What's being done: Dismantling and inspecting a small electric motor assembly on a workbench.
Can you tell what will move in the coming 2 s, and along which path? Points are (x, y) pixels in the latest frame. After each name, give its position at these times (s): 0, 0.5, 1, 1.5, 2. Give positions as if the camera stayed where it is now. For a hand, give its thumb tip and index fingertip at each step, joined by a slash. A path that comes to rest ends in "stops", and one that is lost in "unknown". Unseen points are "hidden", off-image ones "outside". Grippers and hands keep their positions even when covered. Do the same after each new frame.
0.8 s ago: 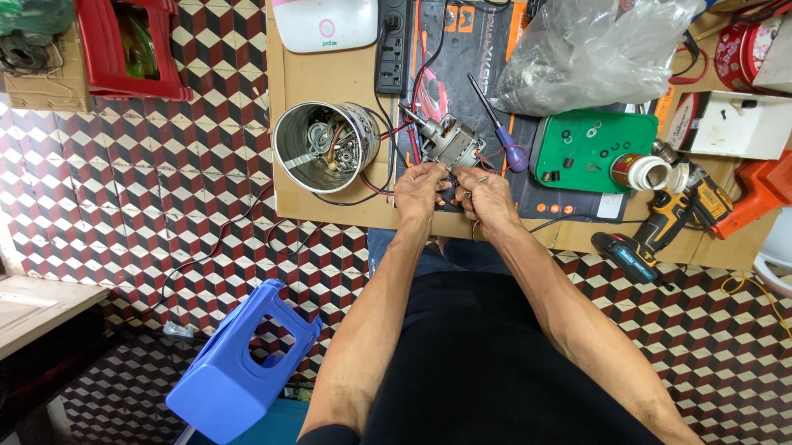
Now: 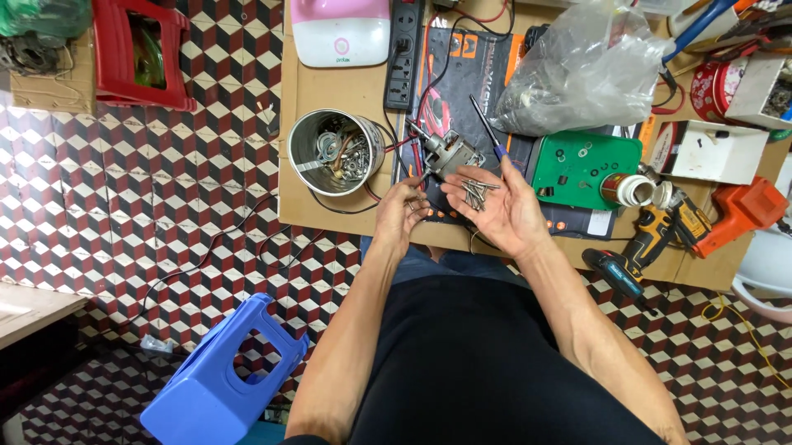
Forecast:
bunch of long metal screws: (476, 193) (430, 184) (349, 168) hidden hidden
left hand: (412, 190)/(418, 180) (350, 167)/(371, 179) (294, 150)/(302, 131) (251, 163)/(256, 142) (266, 158)/(281, 141)
right hand: (506, 156)/(460, 171) (486, 145)/(419, 148) (396, 129)/(337, 133) (330, 171)/(326, 164) (297, 174)/(302, 163)

